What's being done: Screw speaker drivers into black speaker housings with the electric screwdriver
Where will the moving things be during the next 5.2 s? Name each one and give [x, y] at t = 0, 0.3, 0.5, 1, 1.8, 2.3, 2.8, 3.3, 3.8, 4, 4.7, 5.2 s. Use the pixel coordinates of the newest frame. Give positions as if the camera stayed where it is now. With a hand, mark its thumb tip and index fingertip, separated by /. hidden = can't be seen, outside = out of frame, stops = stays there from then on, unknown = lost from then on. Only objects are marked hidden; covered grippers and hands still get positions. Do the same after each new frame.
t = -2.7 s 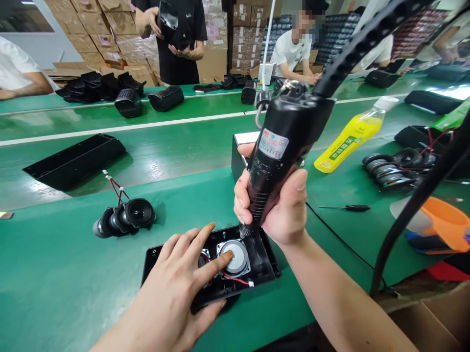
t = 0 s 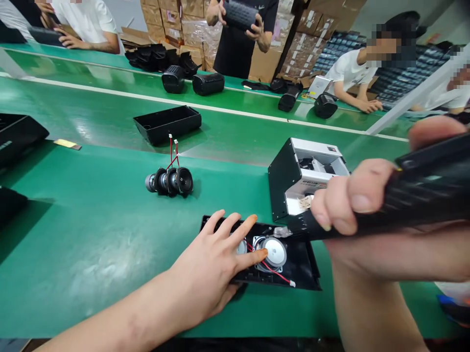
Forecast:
black electric screwdriver: [408, 191] [361, 171] [345, 168] [334, 174] [323, 179] outside outside hidden [342, 172] [352, 173] [341, 173] [329, 170]
left hand: [239, 284]/[268, 253] [243, 284]/[269, 253] [241, 285]/[268, 251] [241, 286]/[269, 252] [240, 288]/[269, 252] [254, 254]/[245, 234] [229, 276]/[240, 243] [220, 266]/[236, 244] [223, 270]/[239, 244] [225, 252]/[239, 238] [231, 258]/[243, 237] [231, 259]/[243, 237]

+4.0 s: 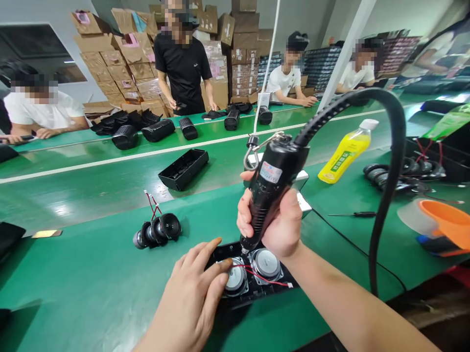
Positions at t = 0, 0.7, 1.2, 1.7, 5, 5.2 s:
black electric screwdriver: [269, 186] [265, 186] [258, 187] [257, 187] hidden [219, 205]
left hand: [224, 281]/[234, 261] [233, 285]/[238, 259] [234, 286]/[238, 258] [234, 287]/[239, 258] [221, 312]/[239, 283] [225, 313]/[239, 282]
right hand: [293, 187]/[242, 177] [289, 187]/[239, 181] [278, 188]/[233, 184] [277, 188]/[231, 186] unknown

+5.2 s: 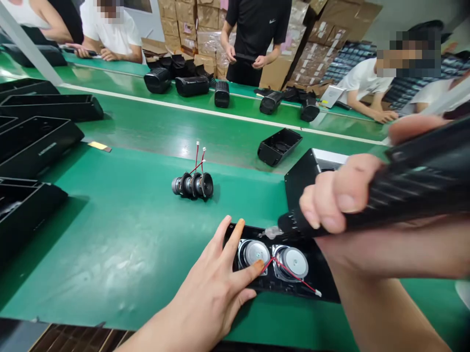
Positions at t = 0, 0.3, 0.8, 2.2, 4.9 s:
black electric screwdriver: [411, 184] [335, 172] [304, 177] [267, 200] hidden
left hand: [241, 282]/[265, 263] [247, 285]/[265, 261] [233, 242]/[241, 225] [253, 271]/[239, 236] [242, 242]/[242, 244]

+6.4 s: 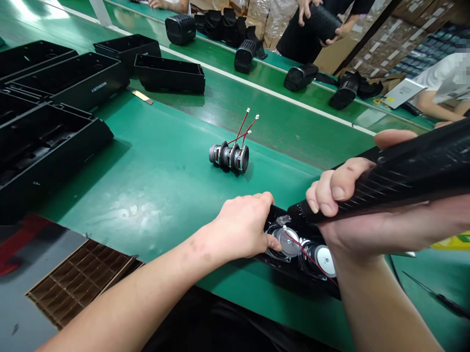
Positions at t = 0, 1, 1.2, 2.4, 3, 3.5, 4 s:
black electric screwdriver: [408, 176] [423, 177] [438, 173] hidden hidden hidden hidden
left hand: [280, 252]/[270, 215] [278, 248]/[267, 215] [278, 246]/[268, 217] [296, 250]/[325, 250] [332, 309]/[339, 290] [336, 297]/[343, 279] [341, 290]/[329, 283]

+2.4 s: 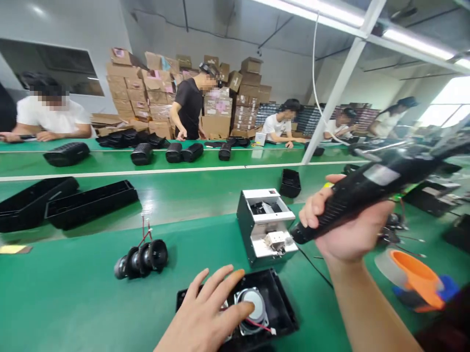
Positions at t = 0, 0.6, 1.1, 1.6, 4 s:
black electric screwdriver: [363, 188] [329, 202] [366, 226] hidden [380, 217]
left hand: [231, 325]/[246, 306] outside/[276, 338] outside/[271, 322] [266, 342]/[257, 344] [217, 318]/[246, 308]
right hand: [402, 199]/[329, 179] [356, 209]/[304, 189] [439, 216]/[351, 189] unknown

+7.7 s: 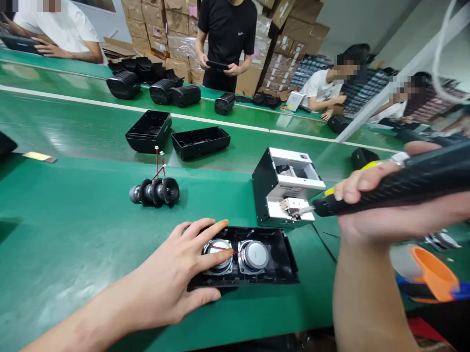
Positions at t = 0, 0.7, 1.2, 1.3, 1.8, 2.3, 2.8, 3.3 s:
black electric screwdriver: [408, 184] [371, 212] [336, 239] [320, 239] [305, 236] [300, 265] [305, 273] hidden
left hand: [217, 289]/[235, 254] [208, 284]/[235, 254] [213, 293]/[235, 256] [215, 293]/[235, 257] [216, 295]/[235, 258] [219, 298]/[235, 258] [218, 299]/[235, 257] [199, 289]/[221, 247]

